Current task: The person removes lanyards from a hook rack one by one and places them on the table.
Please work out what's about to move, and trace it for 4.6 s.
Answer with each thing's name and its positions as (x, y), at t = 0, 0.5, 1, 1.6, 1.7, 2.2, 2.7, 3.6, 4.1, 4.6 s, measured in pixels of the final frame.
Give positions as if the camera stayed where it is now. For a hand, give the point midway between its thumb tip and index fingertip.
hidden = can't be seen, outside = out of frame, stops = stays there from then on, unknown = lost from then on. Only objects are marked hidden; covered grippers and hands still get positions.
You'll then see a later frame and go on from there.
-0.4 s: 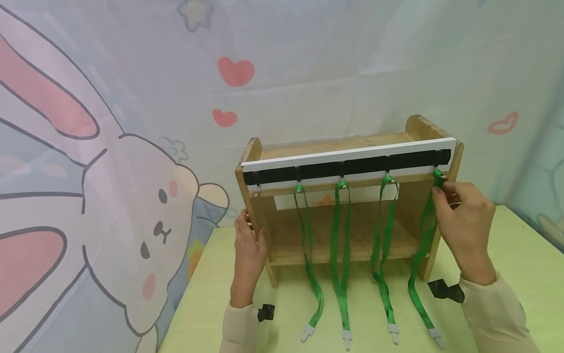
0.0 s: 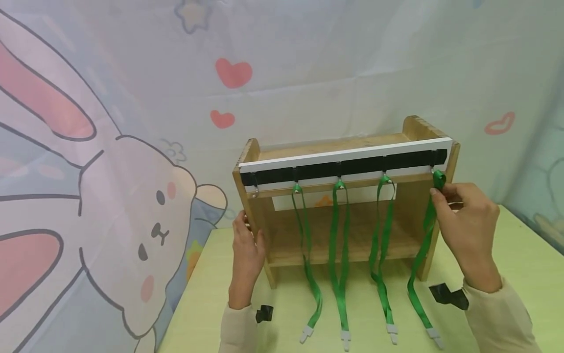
green lanyard with white clip: (421, 253) (418, 263) (411, 270) (408, 280) (408, 281) (409, 291) (412, 293) (409, 309) stops
right hand: (425, 190) (425, 205) (413, 225) (404, 245) (405, 247) (401, 257) (398, 266) (394, 281) (397, 286) (398, 288)

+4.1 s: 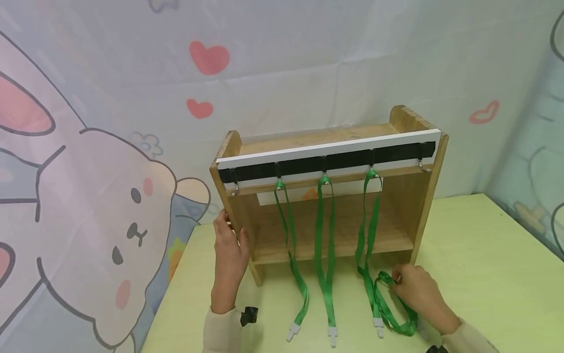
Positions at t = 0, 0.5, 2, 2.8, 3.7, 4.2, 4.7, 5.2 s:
green lanyard with white clip: (397, 306) (387, 318) stops
green lanyard with white clip: (366, 247) (366, 247) (366, 247) (366, 247) (366, 252) (363, 258) (359, 267) (357, 275)
right hand: (383, 279) (385, 280) (380, 211) (360, 201) (361, 198) (364, 206) (360, 219) (353, 231)

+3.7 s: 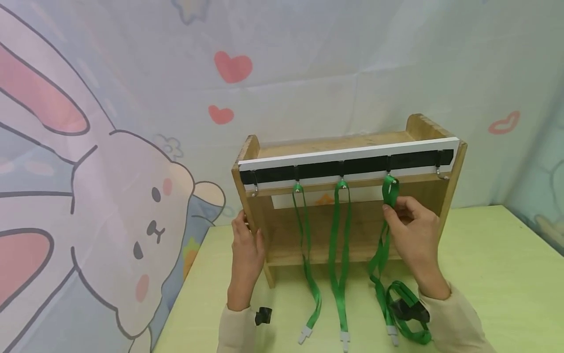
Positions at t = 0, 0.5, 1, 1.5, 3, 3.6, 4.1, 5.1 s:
green lanyard with white clip: (381, 257) (378, 262) (374, 271) (372, 279) (371, 301) (372, 307) stops
right hand: (377, 203) (380, 210) (375, 224) (368, 235) (363, 276) (371, 287) (367, 292) (367, 285)

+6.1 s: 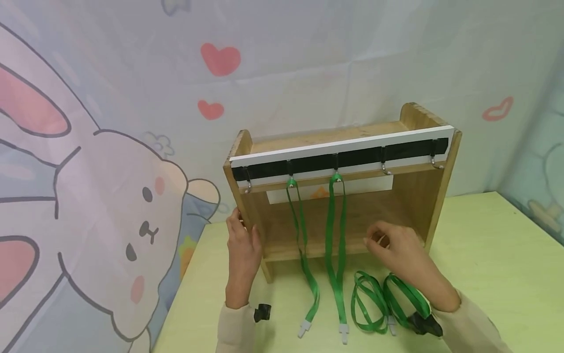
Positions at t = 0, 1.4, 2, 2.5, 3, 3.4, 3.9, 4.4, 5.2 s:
green lanyard with white clip: (336, 254) (336, 254) (336, 255) (335, 255) (336, 268) (334, 276) (333, 282) (332, 289) (329, 294)
right hand: (359, 236) (331, 212) (330, 205) (329, 205) (330, 213) (328, 228) (322, 244) (321, 259) (324, 274)

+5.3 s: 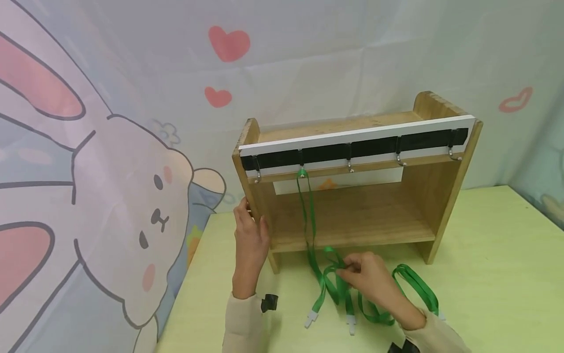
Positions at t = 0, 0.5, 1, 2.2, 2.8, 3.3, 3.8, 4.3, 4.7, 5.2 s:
right hand: (333, 268) (336, 268) (333, 269) (338, 275) (339, 265) (333, 245) (328, 226) (316, 206) (306, 202) (296, 197)

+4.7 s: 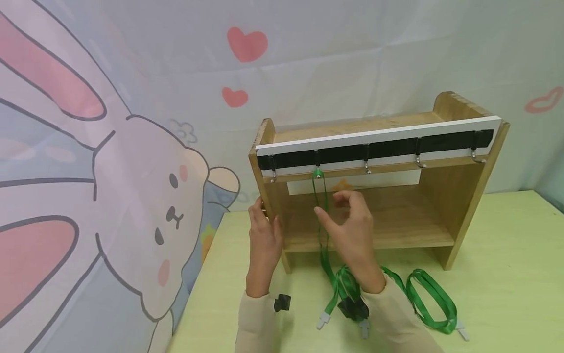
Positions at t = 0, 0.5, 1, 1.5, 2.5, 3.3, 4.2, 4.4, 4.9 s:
green lanyard with white clip: (324, 250) (324, 250) (323, 248) (321, 254) (312, 273) (316, 286) (316, 300) stops
right hand: (321, 203) (310, 197) (312, 198) (312, 206) (310, 234) (309, 256) (319, 276) (323, 277) (325, 280)

